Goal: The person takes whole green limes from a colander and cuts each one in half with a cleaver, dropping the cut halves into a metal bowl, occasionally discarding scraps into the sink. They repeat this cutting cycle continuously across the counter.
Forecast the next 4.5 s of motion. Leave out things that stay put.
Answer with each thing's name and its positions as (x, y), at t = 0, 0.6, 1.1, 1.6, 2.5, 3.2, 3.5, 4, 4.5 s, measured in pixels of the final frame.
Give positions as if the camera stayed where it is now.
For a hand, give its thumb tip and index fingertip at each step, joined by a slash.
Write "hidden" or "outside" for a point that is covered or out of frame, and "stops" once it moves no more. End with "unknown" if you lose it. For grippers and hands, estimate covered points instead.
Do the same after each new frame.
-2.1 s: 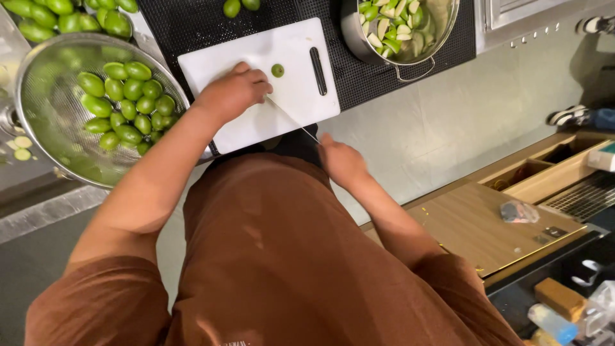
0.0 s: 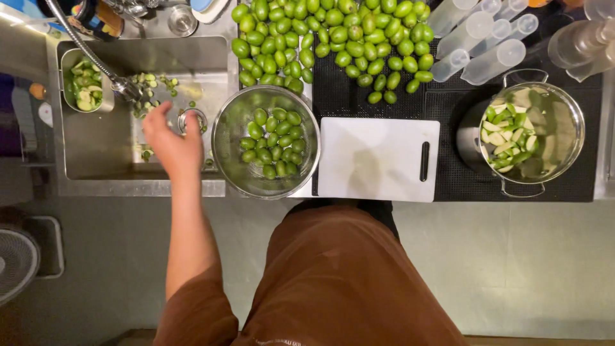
steel cleaver: hidden hidden hidden (411, 169) (399, 153) (396, 173) (392, 173) (380, 157) (419, 186)
green lime: hidden hidden (325, 76) (389, 166) (390, 171) (387, 166) (387, 167) (381, 165) (390, 170)
left hand: (194, 112)/(173, 103) (325, 60)/(313, 45) (332, 88)/(328, 66) (390, 176)/(389, 161) (389, 181)/(389, 165) (383, 177)/(382, 166) (385, 175)/(384, 167) (385, 175)/(392, 165) (391, 177)/(394, 168)

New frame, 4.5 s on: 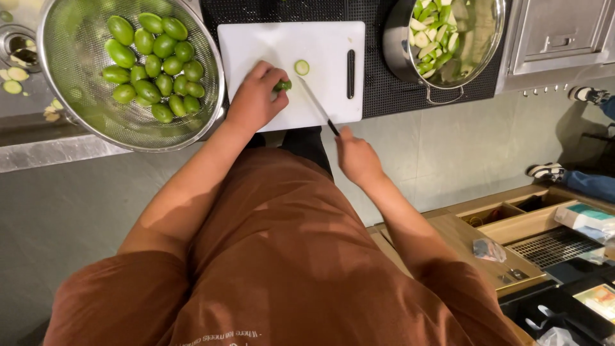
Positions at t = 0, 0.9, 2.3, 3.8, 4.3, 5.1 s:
steel cleaver: (318, 103) (285, 86) (298, 89) (280, 71) (292, 103) (320, 150)
left hand: (284, 94)/(286, 82) (278, 91)/(277, 83) (278, 92)/(278, 66) (282, 89)/(277, 78) (274, 91)/(282, 87) (263, 89)/(259, 65)
right hand: (338, 140)/(343, 136) (309, 121)/(312, 117) (315, 123)/(322, 126) (301, 108)/(307, 107) (314, 131)/(315, 126) (331, 180)/(338, 185)

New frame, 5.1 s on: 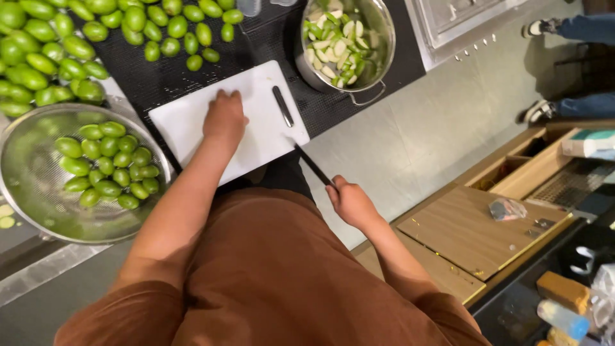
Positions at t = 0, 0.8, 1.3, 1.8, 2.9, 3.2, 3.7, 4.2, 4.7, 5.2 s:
steel cleaver: (309, 161) (216, 189) outside (193, 90) (257, 123) (256, 128) (247, 100) (271, 77) (267, 111) (260, 115)
green lime: hidden hidden hidden hidden (242, 127) (242, 126) (238, 128) (249, 124) (261, 120) (260, 119)
round lime end slice: hidden hidden hidden hidden hidden (246, 120) (260, 111) (275, 102) stops
right hand: (326, 188)/(335, 190) (135, 198)/(142, 163) outside/(8, 208) (272, 151)/(259, 110) (290, 153)/(284, 138) (294, 155)/(285, 142) (272, 129)/(269, 117) (287, 114)/(284, 96) (294, 137)/(296, 130) (288, 142)/(294, 140)

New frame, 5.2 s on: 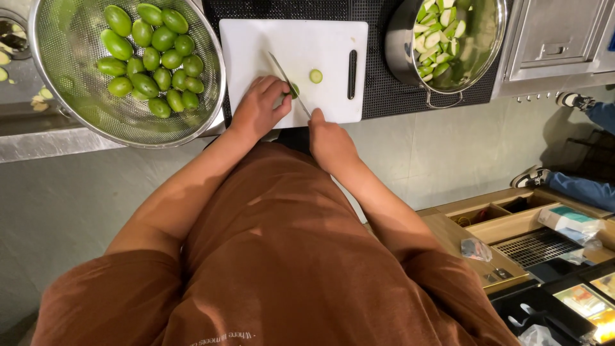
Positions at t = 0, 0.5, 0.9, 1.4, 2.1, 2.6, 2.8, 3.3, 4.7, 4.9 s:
steel cleaver: (290, 86) (288, 76) (297, 54) (275, 66) (387, 37) (306, 86) (359, 92) (502, 60) hidden (496, 49)
green lime: (291, 91) (287, 86) (270, 53) (208, 50) outside (345, 68) (398, 78) (497, 113) (431, 86) (397, 74)
left hand: (287, 98)/(285, 91) (284, 90)/(275, 92) (275, 49)/(296, 64) (216, 70)/(253, 43) outside (313, 32)/(362, 51) (368, 55)/(416, 70) (503, 123)/(495, 94) (467, 69)/(454, 54) (423, 47)/(418, 39)
right hand: (312, 124)/(317, 124) (306, 116)/(311, 115) (293, 116)/(297, 109) (257, 124)/(258, 113) (378, 128)/(339, 150) (338, 162)/(374, 85) (385, 164)/(421, 89) (509, 173)/(482, 113) (449, 120)/(466, 77) (470, 112)/(491, 77)

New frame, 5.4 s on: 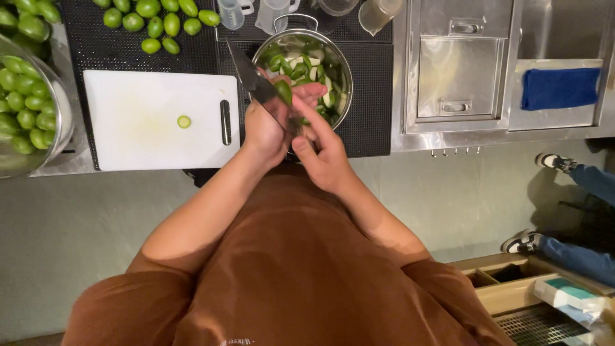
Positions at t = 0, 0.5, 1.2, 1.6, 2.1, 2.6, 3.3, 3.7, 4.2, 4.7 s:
steel cleaver: (261, 88) (294, 60) (285, 60) (297, 58) (315, 61) (281, 65) (299, 58) (304, 77) (293, 62) (296, 59)
green lime: (283, 92) (279, 90) (280, 90) (286, 92) (270, 87) (283, 87) (293, 88) (283, 100) (278, 98) (293, 92)
left hand: (273, 76)/(293, 83) (281, 88)/(292, 76) (296, 90)/(288, 81) (296, 88)/(293, 85) (258, 61)/(275, 75) (262, 66)/(294, 72) (278, 81)/(303, 66) (289, 115)/(291, 93) (299, 84)/(306, 74) (276, 66)/(303, 60)
right hand: (292, 137)/(296, 98) (316, 127)/(297, 104) (308, 131)/(304, 91) (317, 125)/(305, 90) (339, 110)/(312, 103) (309, 131)/(300, 94) (319, 129)/(306, 97) (330, 139)/(301, 112) (303, 128)/(297, 105) (311, 117)/(297, 94)

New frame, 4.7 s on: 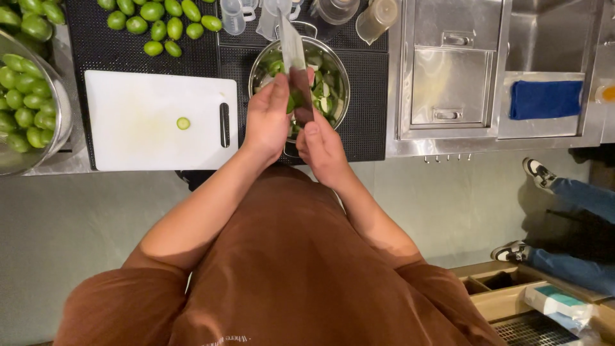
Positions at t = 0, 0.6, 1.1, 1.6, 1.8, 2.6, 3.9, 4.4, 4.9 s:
steel cleaver: (295, 67) (346, 56) (367, 53) (280, 69) (279, 81) (300, 70) (312, 83) (329, 70) (364, 49)
green lime: (291, 99) (281, 101) (278, 105) (281, 94) (280, 98) (292, 103) hidden (265, 105) (297, 108)
left hand: (275, 74)/(301, 69) (255, 74)/(280, 86) (257, 73)/(280, 97) (260, 74)/(291, 77) (259, 76)/(290, 77) (277, 87)/(299, 83) (278, 92)/(305, 80) (278, 88)/(294, 77) (290, 99)/(297, 97)
right hand: (309, 124)/(295, 102) (301, 113)/(336, 76) (310, 102)/(334, 77) (314, 130)/(297, 101) (307, 134)/(293, 100) (318, 132)/(301, 101) (306, 134)/(300, 131) (306, 126)/(311, 101) (307, 109)/(324, 101)

